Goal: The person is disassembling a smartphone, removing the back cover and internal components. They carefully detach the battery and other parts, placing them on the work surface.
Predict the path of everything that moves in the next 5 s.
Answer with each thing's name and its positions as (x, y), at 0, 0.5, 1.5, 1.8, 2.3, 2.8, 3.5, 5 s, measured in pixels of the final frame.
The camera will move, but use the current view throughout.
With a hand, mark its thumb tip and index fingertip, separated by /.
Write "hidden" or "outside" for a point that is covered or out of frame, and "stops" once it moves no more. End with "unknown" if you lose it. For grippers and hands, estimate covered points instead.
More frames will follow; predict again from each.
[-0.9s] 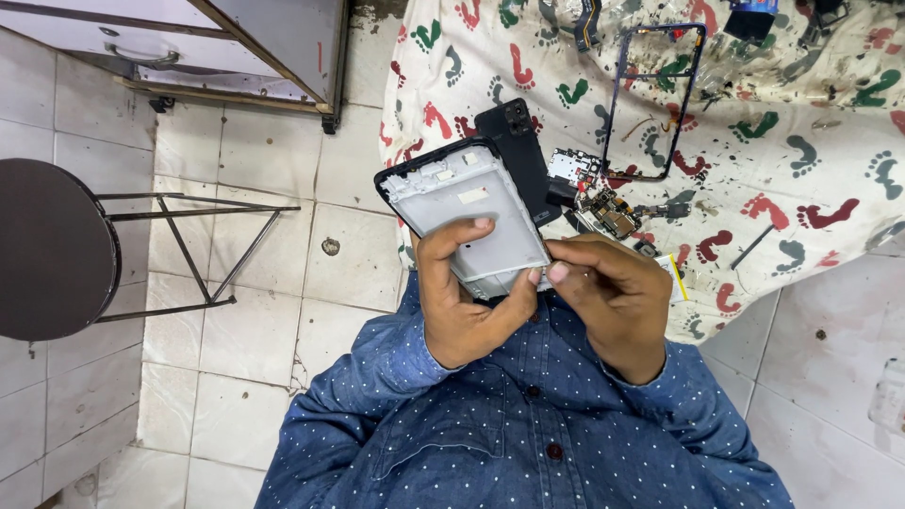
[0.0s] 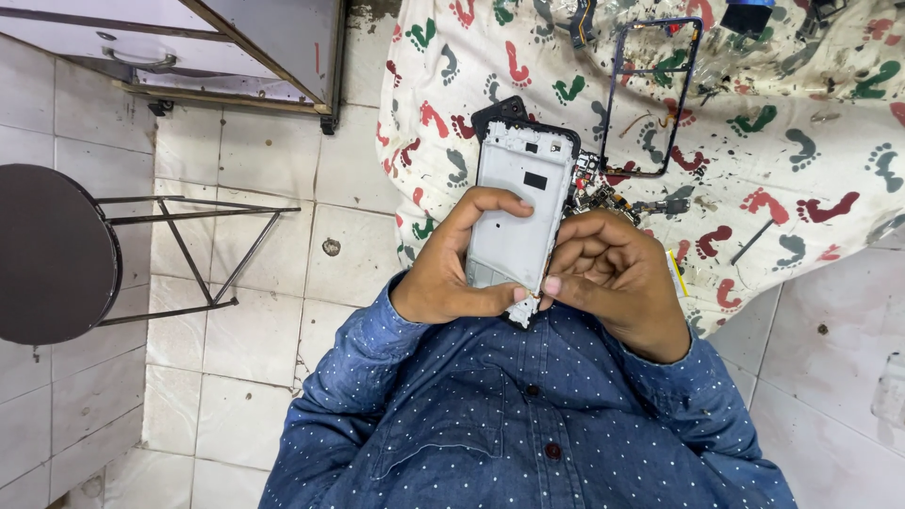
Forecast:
white smartphone chassis with black rim: (520, 219) (522, 223) (530, 222) (527, 215) (519, 211) (520, 209) (524, 213) (514, 189)
left hand: (515, 294)/(523, 214) (516, 297)/(529, 215) (519, 296)/(538, 210) (519, 287)/(535, 201) (516, 281)/(529, 194) (519, 281)/(526, 192) (523, 282)/(540, 219) (515, 262)/(531, 192)
right hand: (553, 282)/(556, 237) (560, 273)/(560, 245) (563, 277)/(560, 260) (558, 279)/(554, 250) (553, 283)/(552, 240) (562, 278)/(556, 236) (566, 281)/(560, 239) (557, 251)/(554, 207)

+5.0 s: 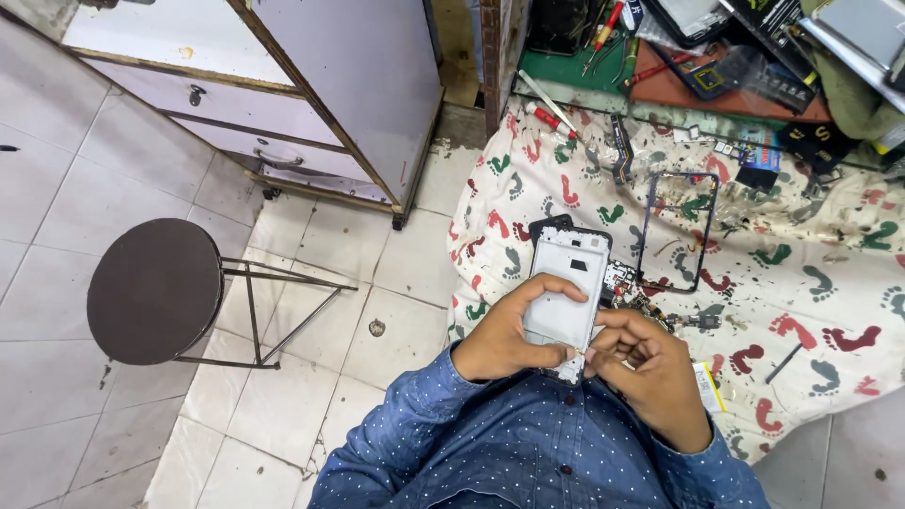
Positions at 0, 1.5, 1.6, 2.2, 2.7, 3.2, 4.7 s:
white smartphone chassis with black rim: (564, 300) (563, 300) (566, 302) (594, 280) (611, 276) (602, 280) (625, 282)
left hand: (562, 358)/(580, 302) (564, 357)/(584, 302) (565, 359)/(584, 303) (504, 250)/(500, 165) outside (582, 115)/(563, 135) unknown
right hand: (596, 359)/(595, 321) (593, 356)/(590, 321) (595, 356)/(592, 321) (620, 332)/(617, 302) (635, 330)/(633, 300) (627, 328)/(624, 303) (647, 333)/(648, 306)

